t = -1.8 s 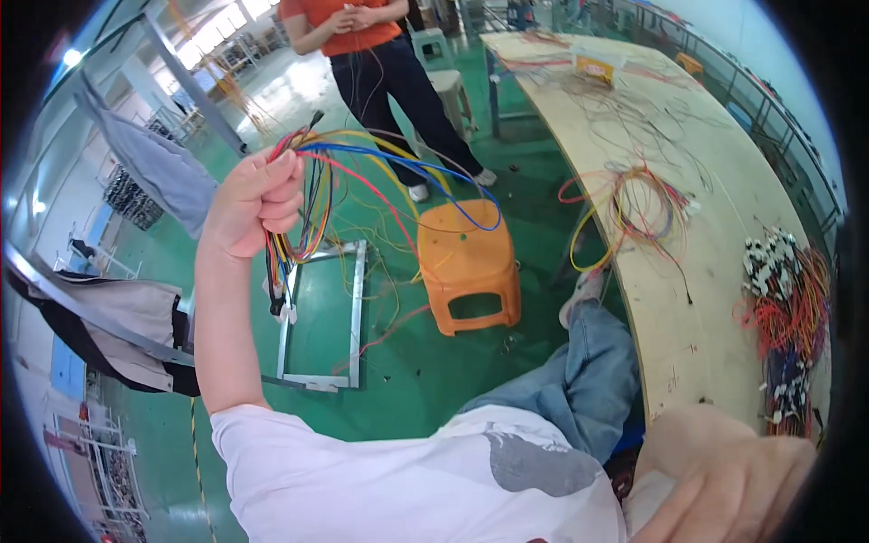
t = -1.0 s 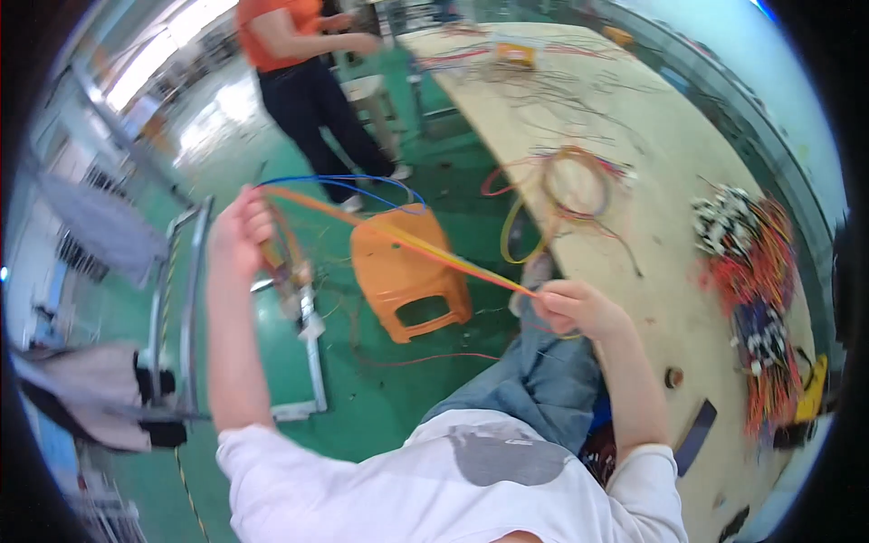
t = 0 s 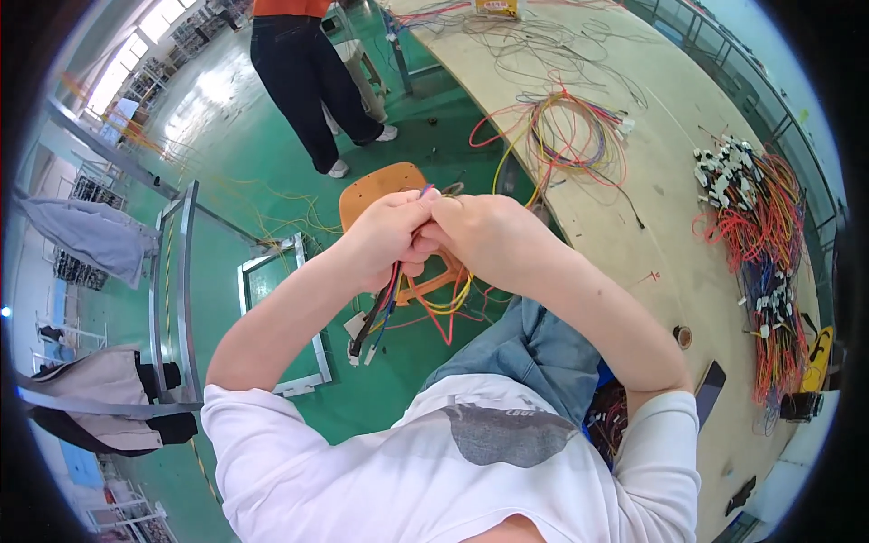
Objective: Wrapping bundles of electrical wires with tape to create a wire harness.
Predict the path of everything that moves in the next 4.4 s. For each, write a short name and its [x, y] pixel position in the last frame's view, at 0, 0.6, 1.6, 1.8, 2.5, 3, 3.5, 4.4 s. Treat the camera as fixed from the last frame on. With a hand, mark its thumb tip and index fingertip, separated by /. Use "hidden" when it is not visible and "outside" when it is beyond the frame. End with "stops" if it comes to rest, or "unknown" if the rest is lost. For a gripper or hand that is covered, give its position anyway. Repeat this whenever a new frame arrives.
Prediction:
folded multicolored wire bundle: [414, 258] [435, 248] [241, 196] [335, 194] [324, 193] [243, 177] [299, 158] [478, 288]
left hand: [438, 191]/[433, 223] [448, 170]/[449, 254] [242, 163]/[253, 180] [332, 143]/[346, 166] [281, 141]/[290, 161] [207, 135]/[205, 149] [290, 113]/[307, 131] [476, 320]/[475, 287]
right hand: [439, 237]/[454, 229] [430, 260]/[449, 219] [484, 230]/[494, 241] [368, 168]/[390, 176] [491, 136]/[489, 156] [579, 153]/[579, 168] [417, 179]/[425, 175] [480, 269]/[495, 285]

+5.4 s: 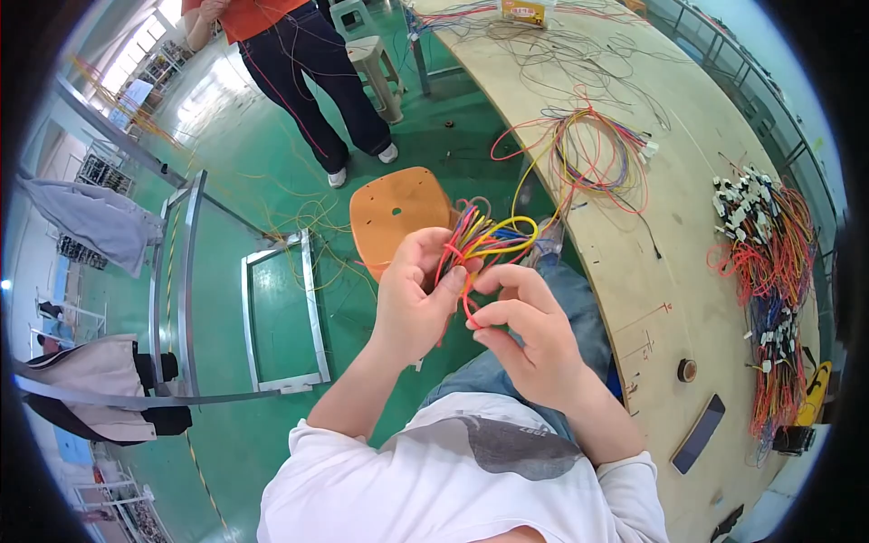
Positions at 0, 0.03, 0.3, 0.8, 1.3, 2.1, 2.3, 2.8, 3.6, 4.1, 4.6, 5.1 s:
folded multicolored wire bundle: [459, 252] [460, 254] [473, 269] [477, 259] [482, 273] [506, 348] [476, 324] [607, 297] [798, 357] [770, 402] stops
coiled multicolored wire bundle: [592, 152] [592, 152] [592, 152] [592, 152] [592, 152] [592, 152] [592, 152] [592, 152] [595, 160] [608, 146] [717, 147] [619, 270]
left hand: [460, 269]/[455, 241] [461, 271]/[453, 241] [471, 288]/[455, 263] [480, 307]/[473, 275] [484, 311]/[483, 289] [521, 332]/[542, 332] [503, 366]/[504, 368] [633, 333]/[659, 282] [599, 112]/[605, 103] [616, 95]/[611, 94] [730, 188]/[743, 177] [624, 354]/[642, 333]
right hand: [484, 334]/[484, 322] [481, 334]/[482, 322] [474, 316]/[485, 305] [494, 275]/[499, 269] [514, 289]/[524, 283] [559, 246]/[554, 263] [580, 269]/[578, 290] [699, 339]/[700, 316] [801, 366]/[808, 364] [781, 380]/[792, 364] [714, 421]/[731, 404] [671, 392]/[685, 383]

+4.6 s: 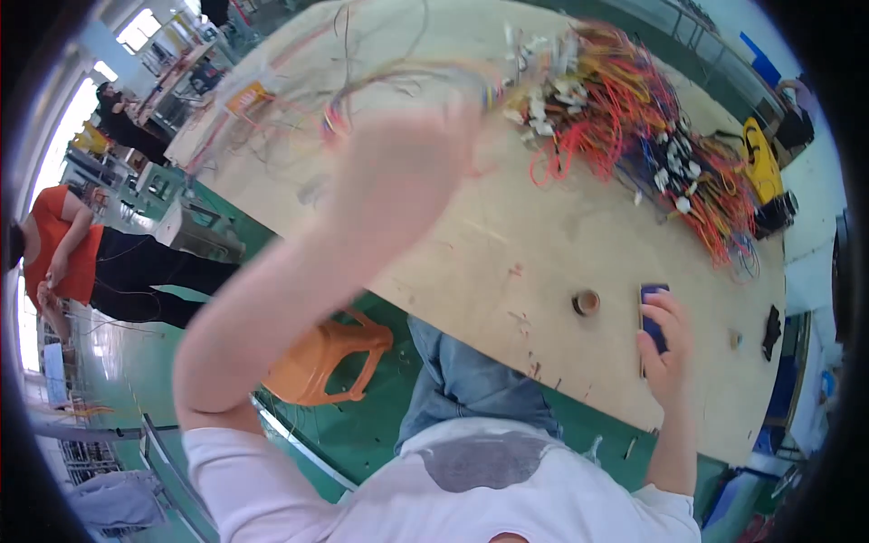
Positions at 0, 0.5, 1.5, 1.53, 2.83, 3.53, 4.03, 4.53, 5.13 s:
coiled multicolored wire bundle: [401, 115] [448, 274] [445, 279] [446, 280] [448, 272] [447, 270] [458, 267] stops
black tape roll: [585, 303] [585, 303] [549, 283] [548, 283] [553, 275] [549, 259] [578, 263] [567, 289] [584, 303]
left hand: [437, 150]/[442, 120] [498, 352]/[499, 324] [513, 324]/[510, 313] [512, 323]/[508, 312] [489, 310]/[490, 307] [532, 356]/[541, 319] [555, 366]/[563, 351] [554, 300]/[556, 280] [547, 282]/[545, 285]
right hand: [642, 340]/[650, 314] [584, 334]/[592, 315] [548, 308]/[552, 288] [547, 308]/[551, 288] [557, 300]/[558, 282] [555, 285]/[555, 264] [567, 283]/[575, 269] [559, 310]/[565, 298] [574, 302]/[578, 297]

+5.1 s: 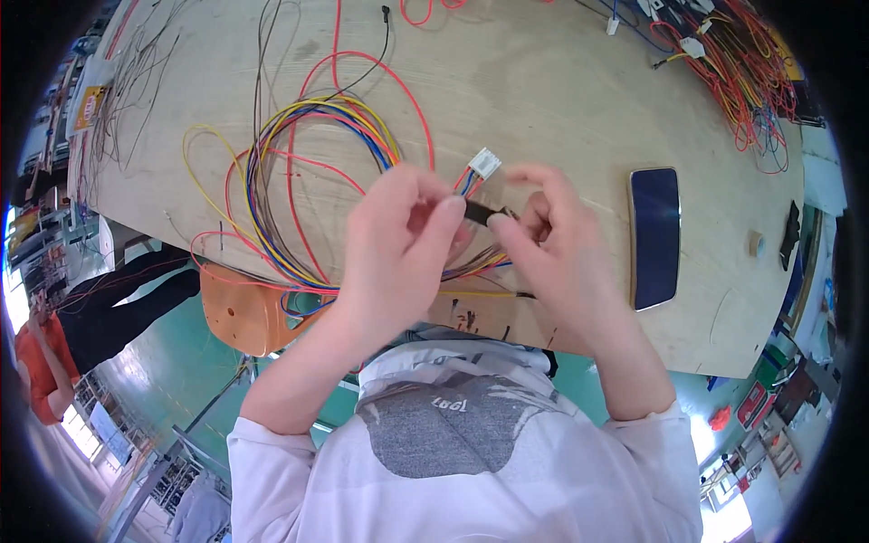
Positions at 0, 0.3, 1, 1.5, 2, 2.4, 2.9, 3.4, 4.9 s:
coiled multicolored wire bundle: [326, 193] [324, 189] [322, 186] [322, 186] [324, 187] [323, 186] [325, 193] [321, 188] [310, 213]
black tape roll: [530, 225] [511, 230] [502, 221] [497, 221] [506, 220] [504, 225] [503, 226] [498, 215] hidden
left hand: [452, 204]/[449, 209] [456, 179]/[448, 186] [460, 179]/[449, 180] [458, 175]/[449, 176] [452, 153]/[445, 158] [466, 181]/[460, 176] [460, 182]/[458, 174] [478, 175]/[467, 166] [498, 209]/[484, 176]
right hand: [511, 226]/[519, 215] [494, 196]/[494, 206] [495, 192]/[502, 208] [497, 191]/[502, 203] [502, 190]/[504, 201] [504, 189]/[506, 200] [500, 188]/[504, 200] [493, 186]/[492, 193] [531, 172]/[523, 158]

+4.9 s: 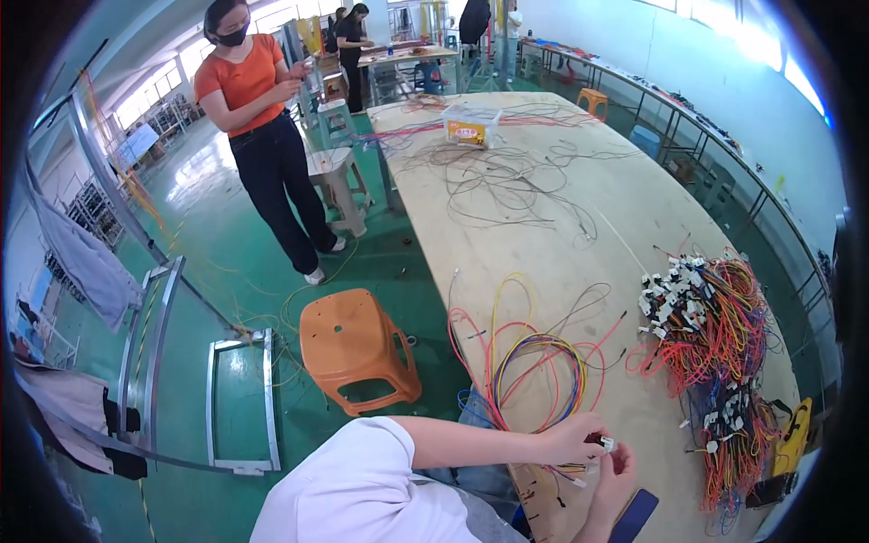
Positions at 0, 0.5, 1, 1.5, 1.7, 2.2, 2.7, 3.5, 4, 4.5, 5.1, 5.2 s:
coiled multicolored wire bundle: [538, 387] [554, 386] [560, 381] [557, 376] [562, 377] [576, 389] [577, 391] [567, 390] [560, 387] stops
black tape roll: hidden [588, 440] [599, 427] [600, 407] [603, 425] hidden hidden hidden hidden [588, 437] [586, 412] [586, 414]
left hand: [600, 453]/[605, 439] [579, 457]/[599, 427] [595, 438]/[598, 425] [609, 418]/[601, 416] [601, 442]/[608, 422] [567, 464]/[588, 458] [567, 472]/[588, 465] [557, 481]/[579, 473] [564, 488]/[589, 473] [575, 460]/[588, 430] [596, 414]/[586, 429] [594, 419]/[587, 429]
right hand: [619, 450]/[619, 445] [602, 450]/[599, 446] [602, 452]/[607, 441] [589, 457]/[594, 448] [593, 454]/[598, 447] [604, 455]/[604, 449] [602, 456]/[602, 450] [600, 454]/[599, 452] [600, 452]/[598, 450] [598, 451]/[601, 445] [586, 456]/[594, 448] [594, 454]/[599, 448]

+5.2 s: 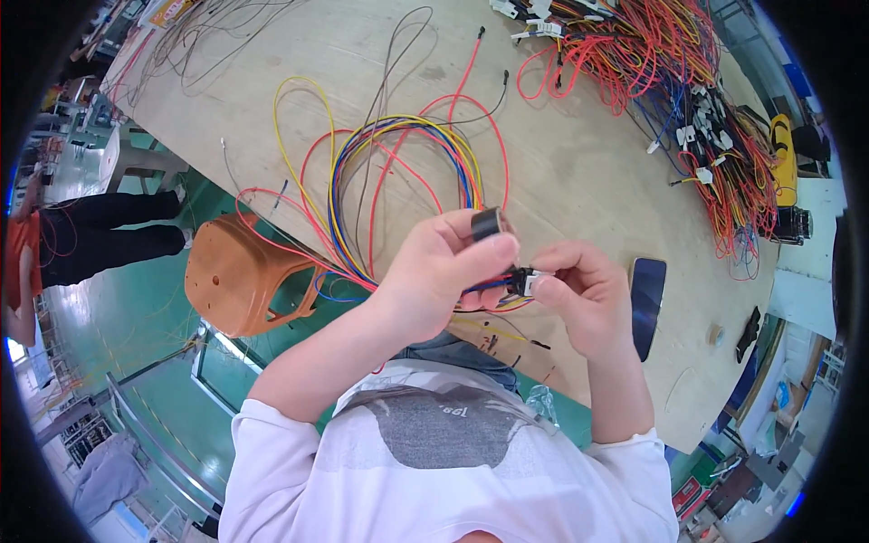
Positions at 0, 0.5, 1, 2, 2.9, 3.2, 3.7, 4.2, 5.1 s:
coiled multicolored wire bundle: [406, 201] [390, 211] [383, 197] [394, 208] [392, 219] [395, 219] [399, 196] [402, 210] [402, 205]
black tape roll: [490, 225] [506, 334] [517, 304] [480, 243] [493, 345] [506, 321] [549, 294] [485, 237] [574, 303]
left hand: [507, 233]/[508, 244] [522, 293]/[523, 296] [523, 291]/[512, 273] [507, 269]/[517, 258] [490, 313]/[523, 278] [520, 309]/[503, 301] [504, 304]/[488, 276] [507, 263]/[521, 253] [489, 275]/[484, 271]
right hand: [542, 284]/[545, 269] [539, 294]/[540, 279] [546, 266]/[552, 256] [541, 281]/[545, 268] [556, 288]/[563, 278] [533, 292]/[527, 268] [579, 273]/[581, 268] [543, 283]/[553, 278] [600, 262]/[602, 262]

